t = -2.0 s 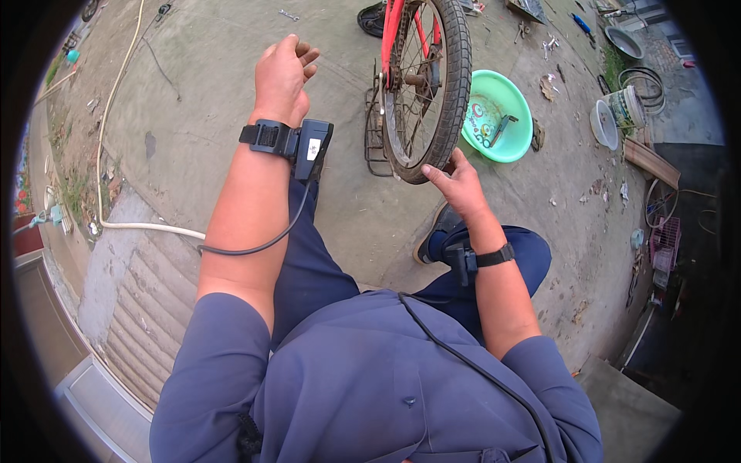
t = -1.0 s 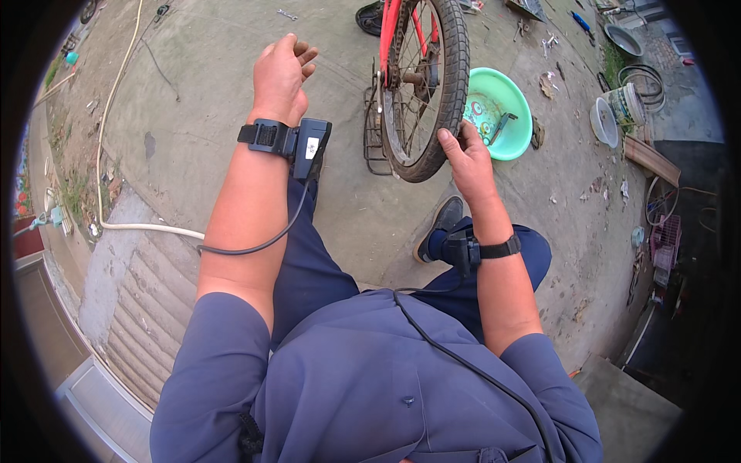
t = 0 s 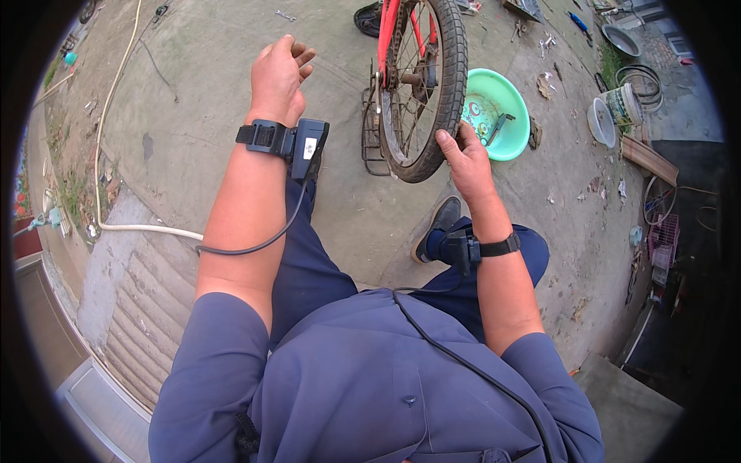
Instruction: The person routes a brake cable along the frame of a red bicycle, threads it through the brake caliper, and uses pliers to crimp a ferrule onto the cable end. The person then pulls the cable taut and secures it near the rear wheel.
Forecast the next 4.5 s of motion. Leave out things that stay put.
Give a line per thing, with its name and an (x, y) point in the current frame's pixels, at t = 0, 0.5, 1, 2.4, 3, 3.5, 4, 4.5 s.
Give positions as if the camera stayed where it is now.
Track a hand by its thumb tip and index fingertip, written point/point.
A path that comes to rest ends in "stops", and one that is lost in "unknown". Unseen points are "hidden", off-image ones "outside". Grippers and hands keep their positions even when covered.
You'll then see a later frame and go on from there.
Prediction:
left hand: (288, 38)/(296, 40) (289, 37)/(295, 40) (287, 38)/(295, 40) (291, 35)/(298, 38) (291, 32)/(298, 34) (286, 35)/(296, 38) (269, 47)/(272, 49) (273, 48)/(271, 54)
right hand: (438, 131)/(442, 119) (431, 131)/(444, 121) (429, 129)/(446, 121) (429, 133)/(444, 124) (432, 132)/(443, 123) (440, 147)/(451, 125) (499, 160)/(503, 144) (504, 162)/(509, 138)

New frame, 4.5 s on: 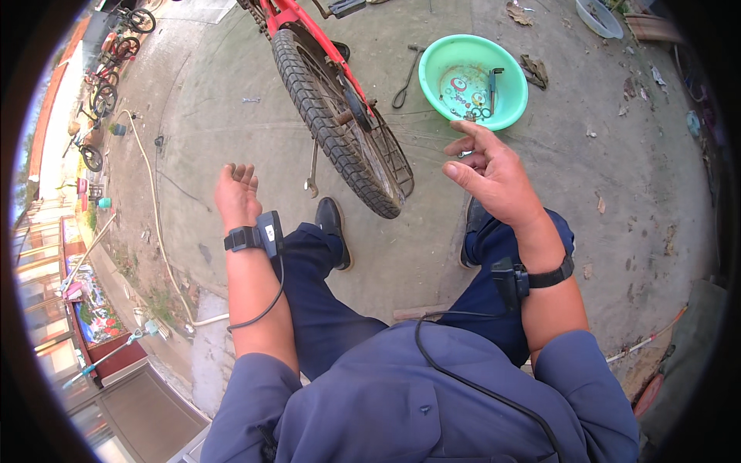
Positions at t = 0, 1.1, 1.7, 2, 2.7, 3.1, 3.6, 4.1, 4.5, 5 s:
left hand: (227, 166)/(234, 164) (250, 195)/(258, 190) (296, 215)/(306, 218) (249, 259)/(261, 259) (173, 336)/(184, 337) (136, 301)/(147, 303) (126, 270)/(133, 272) (119, 278)/(125, 280) (114, 257)/(120, 259) (135, 244)/(139, 247)
right hand: (445, 167)/(455, 125) (438, 189)/(447, 143) (447, 132)/(448, 144) (444, 42)/(460, 68) (153, 84)/(182, 83) (185, 106)/(210, 106) (158, 139)/(176, 138) (124, 183)/(139, 180) (118, 166)/(130, 165) (130, 168)/(137, 172)

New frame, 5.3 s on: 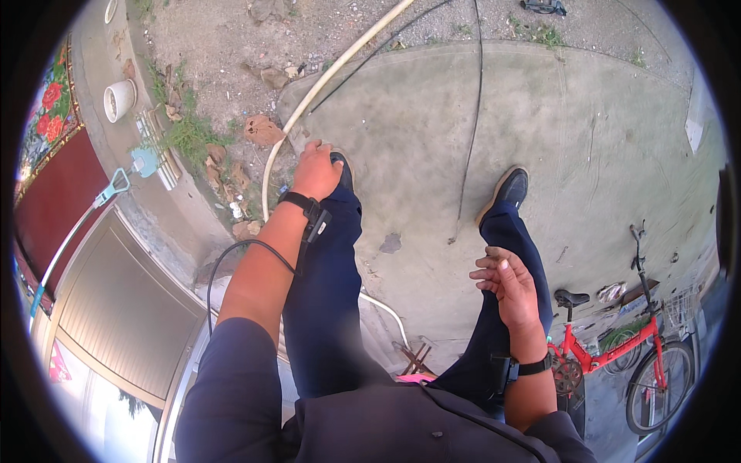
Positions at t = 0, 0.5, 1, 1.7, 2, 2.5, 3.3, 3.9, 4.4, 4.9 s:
long black brake cable: (388, 43) (399, 32) (442, 2) hidden (712, 297) hidden hidden hidden (654, 426) (639, 414)
left hand: (338, 163)/(328, 147) (331, 124)/(323, 110) (331, 127)/(332, 119) (562, 295)/(561, 279) (643, 342)/(644, 343) (661, 369)/(657, 375) outside outside (624, 430)/(623, 425) (638, 419)/(639, 413)
right hand: (504, 260)/(490, 250) (536, 239)/(518, 225) (515, 229)/(497, 220) (522, 364)/(496, 358) (595, 403)/(590, 390) (594, 451)/(592, 444) outside unknown

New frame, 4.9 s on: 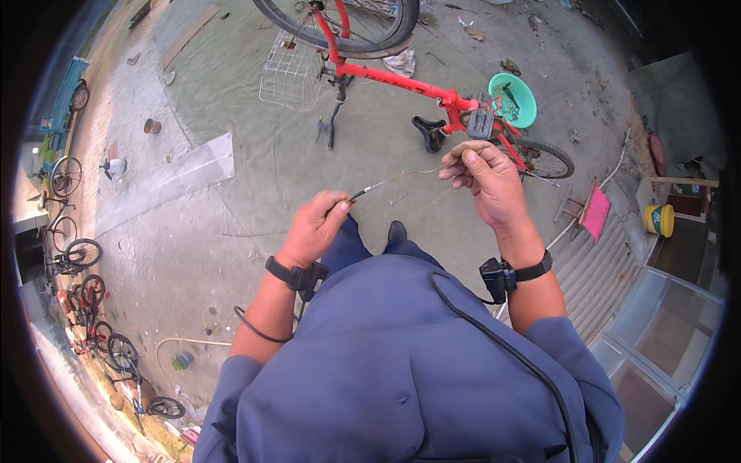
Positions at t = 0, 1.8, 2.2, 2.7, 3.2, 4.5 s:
long black brake cable: (347, 201) (396, 85) (391, 104) (387, 94) (392, 84) (335, 123)
left hand: (346, 206)/(348, 203) (309, 118)/(306, 120) (345, 112)/(343, 111) (362, 98)/(360, 98) (339, 99)/(337, 94) (271, 218)/(274, 226)
right hand: (469, 151)/(455, 150) (572, 93)/(564, 94) (540, 112)/(536, 117) (440, 100)/(442, 103) (436, 86)/(438, 92) (411, 106)/(410, 112)

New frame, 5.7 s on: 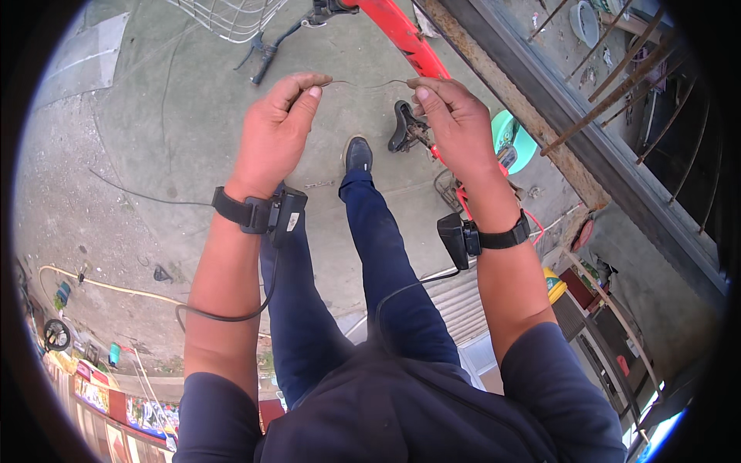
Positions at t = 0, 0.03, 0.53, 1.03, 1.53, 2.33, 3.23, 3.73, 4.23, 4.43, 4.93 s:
long black brake cable: (197, 204) (198, 203) (178, 190) (168, 183) (173, 183) (196, 188) (237, 127) (229, 109) (228, 106) (228, 107) (239, 115)
left hand: (314, 89)/(322, 82) (315, 83)/(323, 76) (302, 31)/(309, 27) (317, 19)/(322, 16) (320, 13)/(324, 11) (352, 55)/(347, 40) (383, 25)/(382, 22) (375, 24)/(377, 23) (373, 24)/(376, 23) (373, 25)/(373, 25) (381, 27)/(375, 21)
right hand: (415, 95)/(411, 87) (416, 89)/(412, 81) (434, 48)/(438, 40) (431, 39)/(435, 11) (431, 37)/(436, 8) (441, 52)/(442, 45) (477, 100)/(474, 93) (465, 110)/(461, 110) (431, 35)/(437, 28) stops

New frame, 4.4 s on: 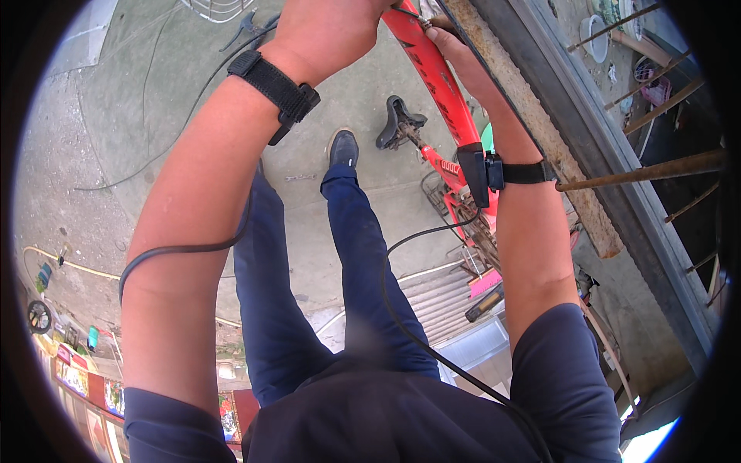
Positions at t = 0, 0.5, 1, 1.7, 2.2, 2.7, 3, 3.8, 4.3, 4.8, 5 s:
long black brake cable: (199, 95) (210, 105) (210, 106) (332, 37) (254, 38) (223, 26) (218, 11) (149, 312) (164, 384) (224, 412) (196, 445)
left hand: (370, 9)/(370, 9) (379, 12)/(373, 5) (376, 15)/(377, 5) (306, 56)/(305, 45) (228, 58)/(226, 53) (192, 45)/(190, 40) (186, 30)/(182, 23) (196, 284)/(196, 276) (223, 351)/(220, 347) (123, 270)/(121, 252) (52, 245)/(56, 240)
right hand: (439, 27)/(447, 21) (435, 30)/(443, 24) (435, 30)/(442, 21) (450, 42)/(453, 32) (454, 43)/(464, 35) (452, 32)/(454, 32) (445, 27)/(447, 28) (327, 215)/(329, 194) (376, 428)/(337, 405) outside outside

